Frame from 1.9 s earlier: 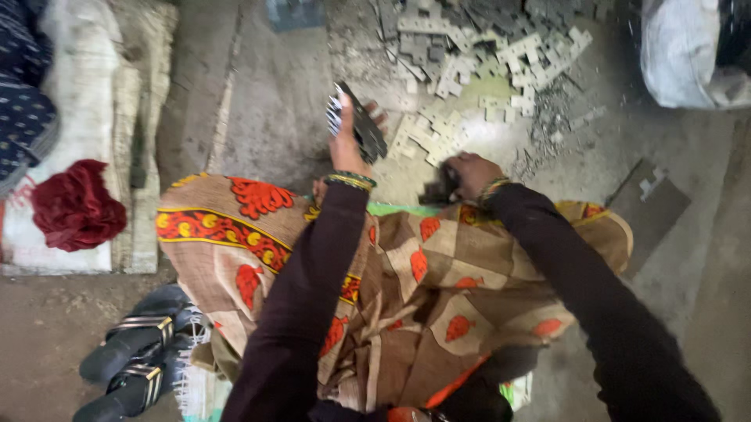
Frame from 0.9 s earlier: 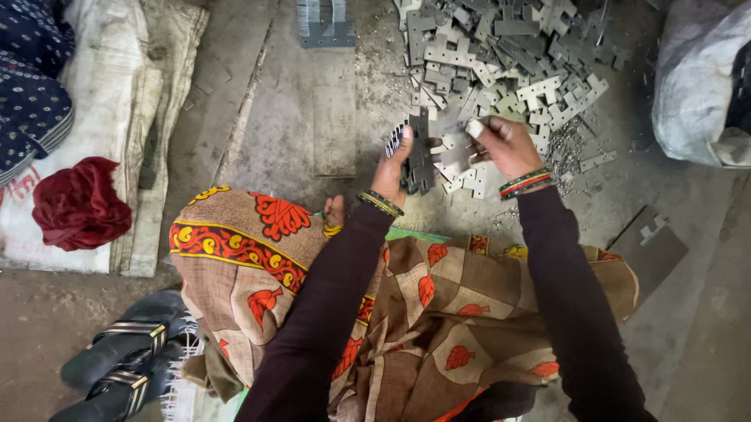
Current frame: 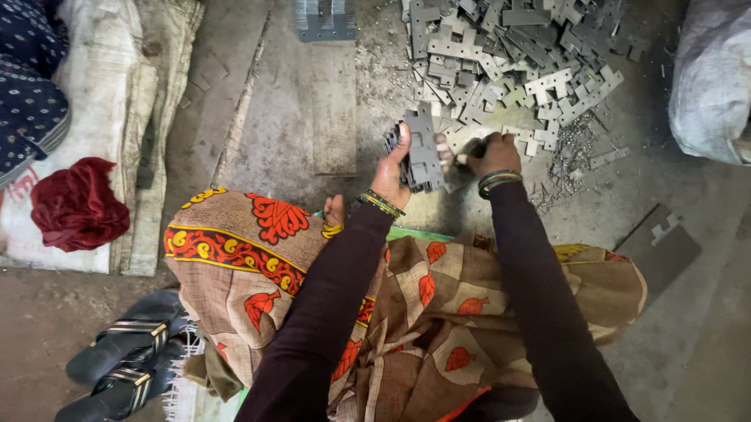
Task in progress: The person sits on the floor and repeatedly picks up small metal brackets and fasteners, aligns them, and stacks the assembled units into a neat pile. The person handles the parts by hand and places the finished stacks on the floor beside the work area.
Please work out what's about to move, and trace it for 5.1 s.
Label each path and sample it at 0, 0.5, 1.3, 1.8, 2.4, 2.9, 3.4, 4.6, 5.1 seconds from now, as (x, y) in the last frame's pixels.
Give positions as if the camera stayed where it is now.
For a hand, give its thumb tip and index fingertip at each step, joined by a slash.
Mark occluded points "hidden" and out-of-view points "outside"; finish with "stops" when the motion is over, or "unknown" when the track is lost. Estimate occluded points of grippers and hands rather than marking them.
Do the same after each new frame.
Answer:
first stack of notched metal brackets: (420, 149) (415, 143) (452, 171) (446, 157) (431, 149) (431, 148) (414, 139) (390, 151) (303, 120)
left hand: (401, 128)/(435, 129) (409, 134)/(407, 131) (444, 150)/(466, 152) (436, 140)/(461, 142) (421, 138)/(427, 133) (418, 136)/(433, 131) (405, 129)/(415, 119) (399, 137)/(393, 129) (312, 106)/(290, 113)
right hand: (468, 156)/(487, 139) (461, 159)/(473, 146) (511, 158)/(536, 123) (498, 163)/(521, 153) (479, 176)/(487, 144) (482, 156)/(480, 131) (499, 183)/(502, 161) (413, 146)/(421, 131) (331, 144)/(326, 100)

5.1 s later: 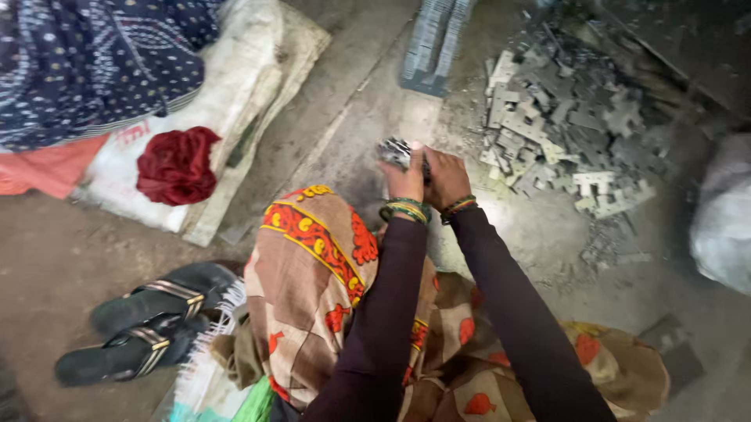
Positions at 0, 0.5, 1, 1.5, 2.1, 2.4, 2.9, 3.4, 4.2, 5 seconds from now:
first stack of notched metal brackets: (402, 157) (409, 168) (415, 168) (422, 141) (422, 129) (443, 126) (429, 120) stops
left hand: (409, 149)/(382, 150) (387, 171)/(389, 141) (401, 183)/(408, 142) (417, 164)/(419, 99) (427, 136)/(420, 71) (458, 143)/(447, 75) (513, 293)/(544, 282) (530, 287)/(547, 274) (462, 388)/(488, 385) (493, 221)/(497, 211)
right hand: (416, 183)/(426, 147) (425, 190)/(433, 155) (412, 190)/(445, 160) (424, 157)/(444, 121) (431, 139)/(461, 110) (489, 268)/(491, 253) (632, 193)/(661, 182) (608, 191)/(636, 176) (512, 192)/(521, 182) (602, 233)/(625, 242)

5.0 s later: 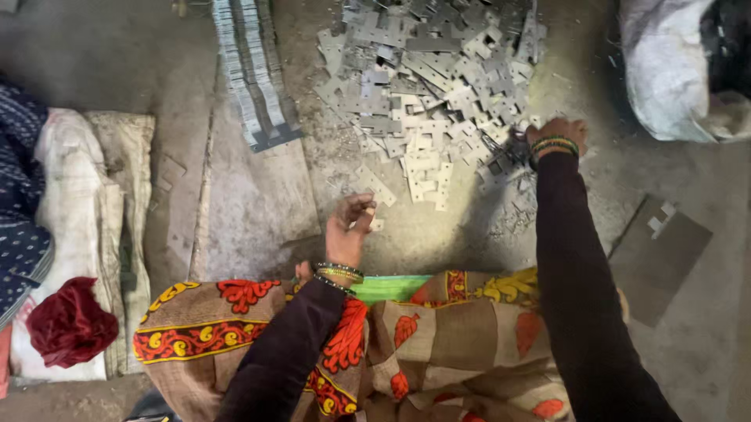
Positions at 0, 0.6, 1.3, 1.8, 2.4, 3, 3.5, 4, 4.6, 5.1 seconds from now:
second stack of notched metal brackets: hidden hidden (325, 194) (293, 203) (317, 197) (323, 198) (327, 199) (327, 202) (330, 202) (368, 212)
flat notched metal bracket: hidden (369, 220) (369, 220) (369, 220) (369, 220) (378, 217) (378, 223) (377, 225) (386, 217) (376, 195)
left hand: (371, 209)/(371, 196) (355, 190)/(355, 183) (322, 181)/(339, 175) (300, 193)/(307, 184) (309, 183)/(335, 183) (315, 183)/(347, 189) (323, 188)/(343, 192) (323, 190)/(340, 193) (326, 192)/(344, 195) (335, 191)/(373, 192)
right hand: (534, 130)/(563, 127) (458, 149)/(458, 140) (438, 201)/(448, 185) (452, 201)/(457, 180) (374, 194)/(392, 176) (377, 232)/(392, 216) (384, 247)/(398, 226) (389, 248)/(401, 216) (382, 242)/(383, 218) (407, 194)/(404, 176)

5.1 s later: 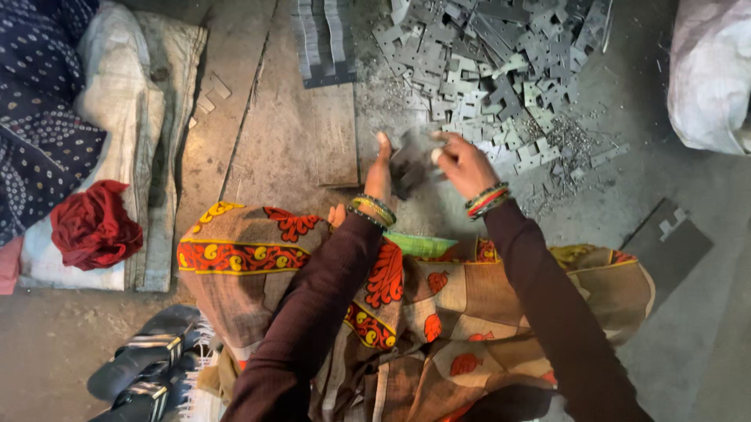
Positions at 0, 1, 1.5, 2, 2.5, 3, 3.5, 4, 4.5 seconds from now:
left hand: (379, 139)/(412, 149) (423, 153)/(425, 152) (413, 146)/(409, 144) (390, 136)/(404, 142) (396, 134)/(421, 141) (389, 135)/(418, 145) (392, 139)/(413, 153) (383, 136)/(404, 147) (389, 138)/(407, 152)
right hand: (446, 155)/(444, 139) (530, 95)/(541, 72) (439, 158)/(438, 142) (495, 137)/(500, 111) (469, 139)/(463, 113) (448, 145)/(466, 127) (469, 139)/(467, 130) (469, 169)/(463, 138) (474, 159)/(473, 143)

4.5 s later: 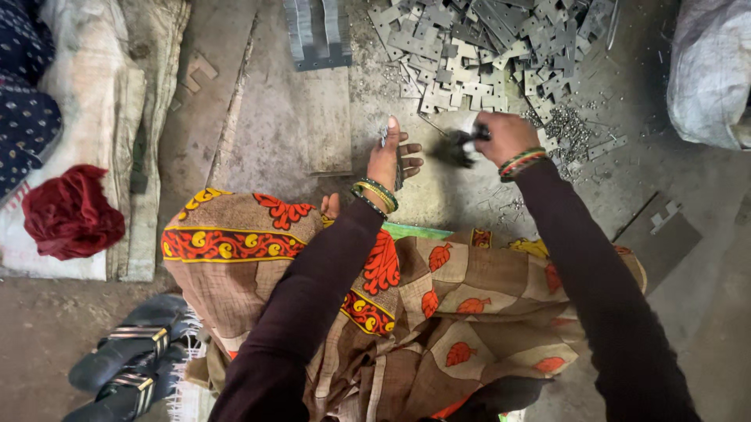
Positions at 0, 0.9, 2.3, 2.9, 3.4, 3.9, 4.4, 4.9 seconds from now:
second stack of notched metal brackets: (392, 156) (360, 128) (409, 160) (410, 153) (407, 151) (396, 136) (391, 121) (385, 103)
left hand: (391, 122)/(407, 137) (323, 103)/(363, 105) (411, 130)/(422, 145) (412, 127)/(422, 141) (410, 125)/(420, 140) (404, 123)/(409, 130) (370, 100)/(399, 101) (388, 95)/(402, 91)
right hand: (476, 147)/(476, 130) (416, 135)/(406, 116) (527, 154)/(521, 130) (522, 149)/(527, 132) (489, 177)/(497, 153) (440, 63)/(451, 39) (428, 56)/(421, 48) (444, 4)/(436, 3)

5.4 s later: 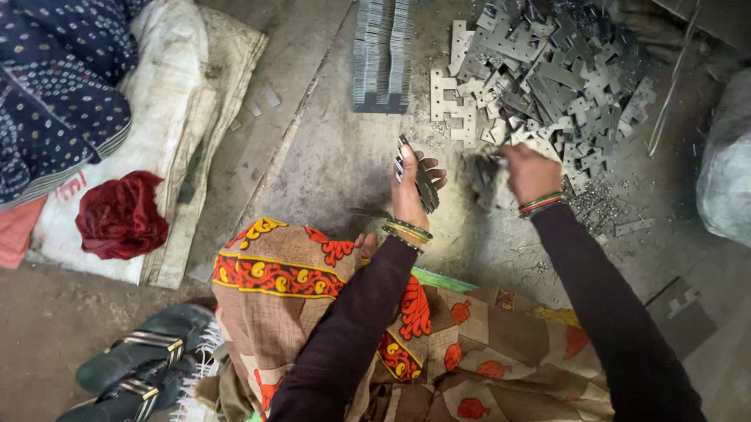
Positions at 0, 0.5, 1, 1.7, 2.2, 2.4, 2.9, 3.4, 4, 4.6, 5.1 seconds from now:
second stack of notched metal brackets: (417, 175) (417, 170) (407, 173) (387, 178) (395, 182) (393, 180) (397, 177) (411, 177) (426, 183) (466, 209) (473, 213)
flat notched metal bracket: (444, 96) (433, 87) (435, 169) (454, 183) (447, 184) (449, 173) (439, 182) hidden hidden hidden hidden
left hand: (403, 153)/(421, 156) (396, 150)/(424, 150) (406, 152)/(413, 161) (385, 157)/(384, 158) (395, 159)/(393, 163) (396, 160)/(387, 164) (403, 159)/(388, 163) (406, 154)/(417, 155) (431, 165)/(432, 166) (469, 184)/(485, 192) (474, 190)/(491, 195)
right hand: (510, 155)/(502, 151) (432, 106)/(463, 92) (465, 143)/(483, 130) (450, 184)/(478, 172) (450, 176)/(482, 171) (443, 177)/(461, 170) (436, 171)/(457, 166) (458, 126)/(491, 121) (524, 188)/(523, 176) (495, 214)/(528, 201) (535, 173)/(559, 163)

